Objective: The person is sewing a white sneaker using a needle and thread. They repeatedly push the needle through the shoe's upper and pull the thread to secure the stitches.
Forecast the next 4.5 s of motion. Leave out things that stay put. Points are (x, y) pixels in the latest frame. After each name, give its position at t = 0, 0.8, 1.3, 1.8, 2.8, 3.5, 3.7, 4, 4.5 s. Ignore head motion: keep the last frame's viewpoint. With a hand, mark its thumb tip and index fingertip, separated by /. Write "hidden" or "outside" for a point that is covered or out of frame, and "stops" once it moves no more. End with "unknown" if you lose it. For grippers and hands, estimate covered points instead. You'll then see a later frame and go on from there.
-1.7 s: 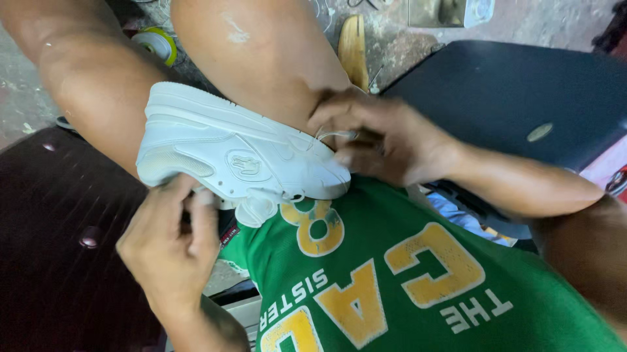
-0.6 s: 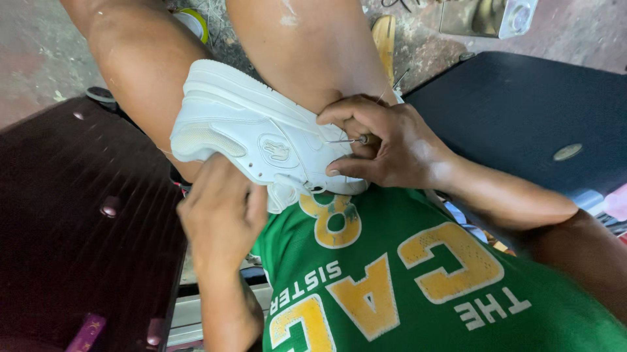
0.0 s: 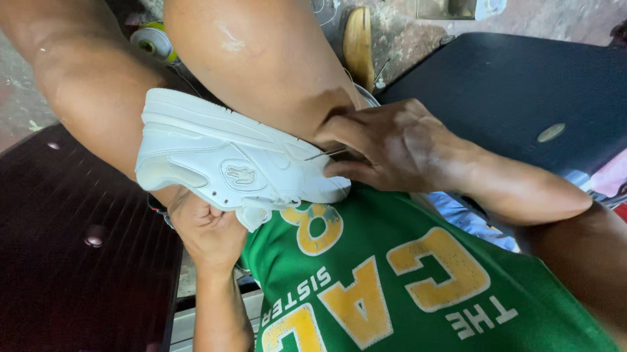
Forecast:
white sneaker: (235, 159) (225, 163) (235, 154) (230, 162) (232, 150) (232, 150) (232, 148) (230, 153) (260, 146)
sewing awl needle: (341, 152) (283, 172) (340, 34) (302, 160) (301, 153) hidden hidden hidden (349, 145)
white sewing thread: (306, 156) (339, 110) (327, 114) (322, 102) (322, 102) (322, 102) (322, 102) (322, 102) (122, 234)
left hand: (250, 184)/(231, 195) (238, 203)/(234, 202) (266, 184)/(268, 175) (255, 192)/(257, 172) (273, 179)/(273, 174) (275, 176)/(274, 167) (275, 175)/(273, 165) (274, 178)/(265, 169) (179, 219)/(115, 192)
right hand: (327, 173)/(322, 132) (259, 177)/(282, 173) (353, 76)/(336, 77) (339, 164)/(309, 153) (341, 167)/(314, 148) (329, 163)/(315, 152) (326, 162)/(313, 151) (314, 166)/(299, 154) (345, 151)/(342, 145)

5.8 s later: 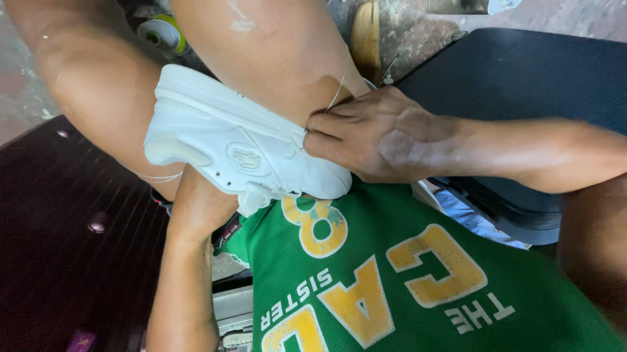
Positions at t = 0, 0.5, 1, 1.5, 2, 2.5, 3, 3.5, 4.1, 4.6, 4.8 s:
white sneaker: (243, 145) (239, 138) (245, 141) (229, 152) (218, 135) (212, 125) (217, 132) (219, 135) (233, 150) (255, 146) (251, 148)
sewing awl needle: (307, 131) (312, 136) (318, 140) (367, 89) (337, 144) (362, 127) (307, 166) (320, 152) (339, 133) (336, 157) (334, 154)
white sewing thread: (162, 178) (153, 176) (156, 179) (319, 124) (317, 118) (322, 148) (332, 103) (326, 91) (318, 146) (154, 186) (134, 205)
left hand: (264, 165)/(257, 140) (262, 165)/(254, 147) (261, 164)/(256, 148) (194, 199)/(177, 188) (296, 149)/(291, 139) (272, 156)/(265, 140) (324, 183)/(272, 88) (331, 191)/(267, 89) (192, 197)/(197, 188) (232, 186)/(207, 215) (74, 218)/(68, 238)
right hand: (340, 154)/(320, 143) (323, 144)/(322, 132) (316, 153)/(329, 110) (361, 129)/(393, 93) (335, 175)/(334, 132) (360, 150)/(360, 136) (302, 170)/(301, 160) (479, 25)/outside (340, 139)/(307, 116) (311, 185)/(297, 134) (304, 185)/(295, 141)

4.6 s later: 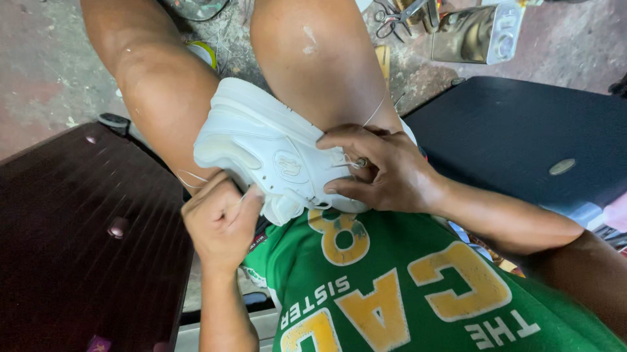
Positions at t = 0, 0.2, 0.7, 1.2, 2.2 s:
white sneaker: (282, 152) (278, 153) (287, 154) (279, 160) (266, 157)
white sewing thread: (194, 180) (171, 199) (195, 189) (188, 195) (170, 186)
left hand: (255, 190)/(229, 216) (105, 212)/(96, 231) (265, 194)/(265, 180) (261, 203)/(251, 204) (247, 183)/(243, 184)
right hand: (332, 190)/(323, 141) (326, 190)/(321, 147) (332, 190)/(320, 139) (356, 213)/(333, 133) (360, 179)/(368, 160)

